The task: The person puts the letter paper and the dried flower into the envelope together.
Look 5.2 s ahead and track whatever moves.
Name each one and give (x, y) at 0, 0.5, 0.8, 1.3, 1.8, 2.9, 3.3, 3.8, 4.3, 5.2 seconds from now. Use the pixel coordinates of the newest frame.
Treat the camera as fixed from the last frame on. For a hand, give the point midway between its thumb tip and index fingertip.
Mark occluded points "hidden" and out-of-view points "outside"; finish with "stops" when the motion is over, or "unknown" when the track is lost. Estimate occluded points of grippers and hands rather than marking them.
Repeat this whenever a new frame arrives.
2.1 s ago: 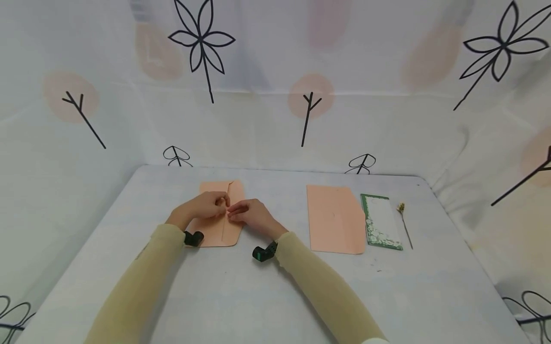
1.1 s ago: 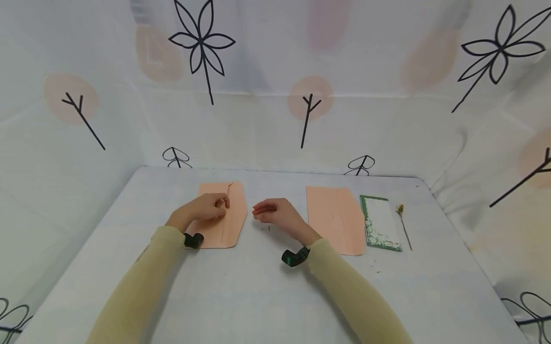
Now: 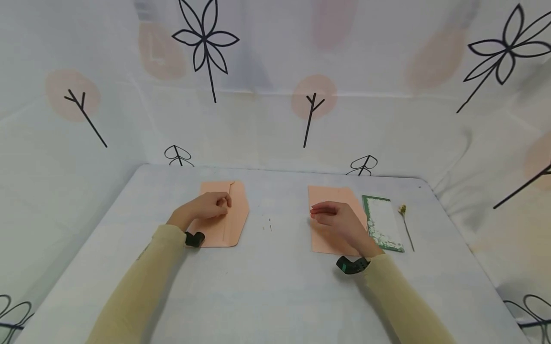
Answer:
left hand: (234, 209) (234, 209) (234, 209) (234, 209) (234, 209) (307, 218) (327, 217) (338, 219) (346, 223) (351, 219)
right hand: (321, 215) (362, 217) (369, 222) (364, 232) (356, 236) stops

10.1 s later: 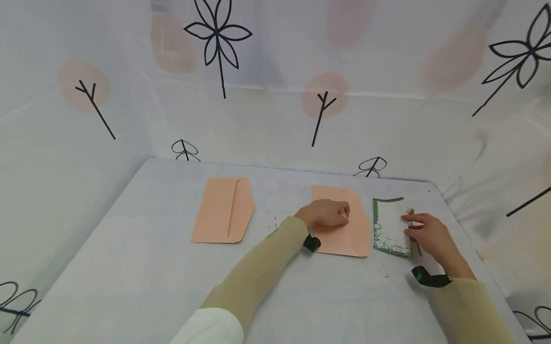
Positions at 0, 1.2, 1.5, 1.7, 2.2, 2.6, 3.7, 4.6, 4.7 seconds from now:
green-bordered letter paper: (391, 226) (390, 213) (381, 215) (376, 216) (368, 219) (365, 222) (359, 222) stops
right hand: (414, 227) (415, 212) (405, 214) (400, 216) (389, 220) (384, 222) (374, 222) (372, 218) (371, 218)

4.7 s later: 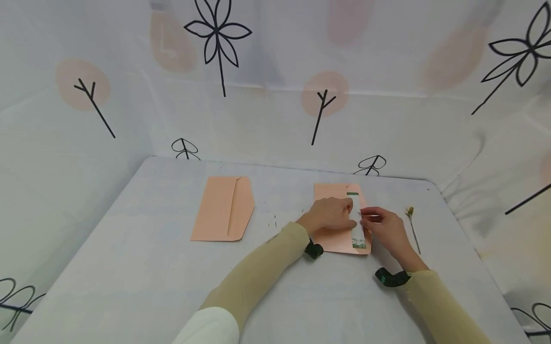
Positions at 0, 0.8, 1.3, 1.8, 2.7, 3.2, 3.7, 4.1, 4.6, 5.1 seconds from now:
right hand: (371, 216) (364, 218) (363, 219) (369, 219) (409, 219) (434, 224) (435, 229) (432, 230) (430, 232) (419, 231)

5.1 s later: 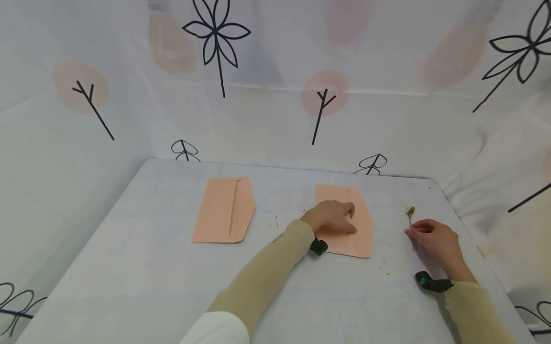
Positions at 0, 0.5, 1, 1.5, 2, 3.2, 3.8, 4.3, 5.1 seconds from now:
dried flower: (411, 226) (405, 225) (401, 223) (400, 223) (402, 220) (392, 212) (371, 213) (358, 211) (353, 206)
right hand: (420, 230) (419, 232) (418, 232) (416, 231) (418, 229) (398, 220) (377, 218) (367, 215) (362, 217)

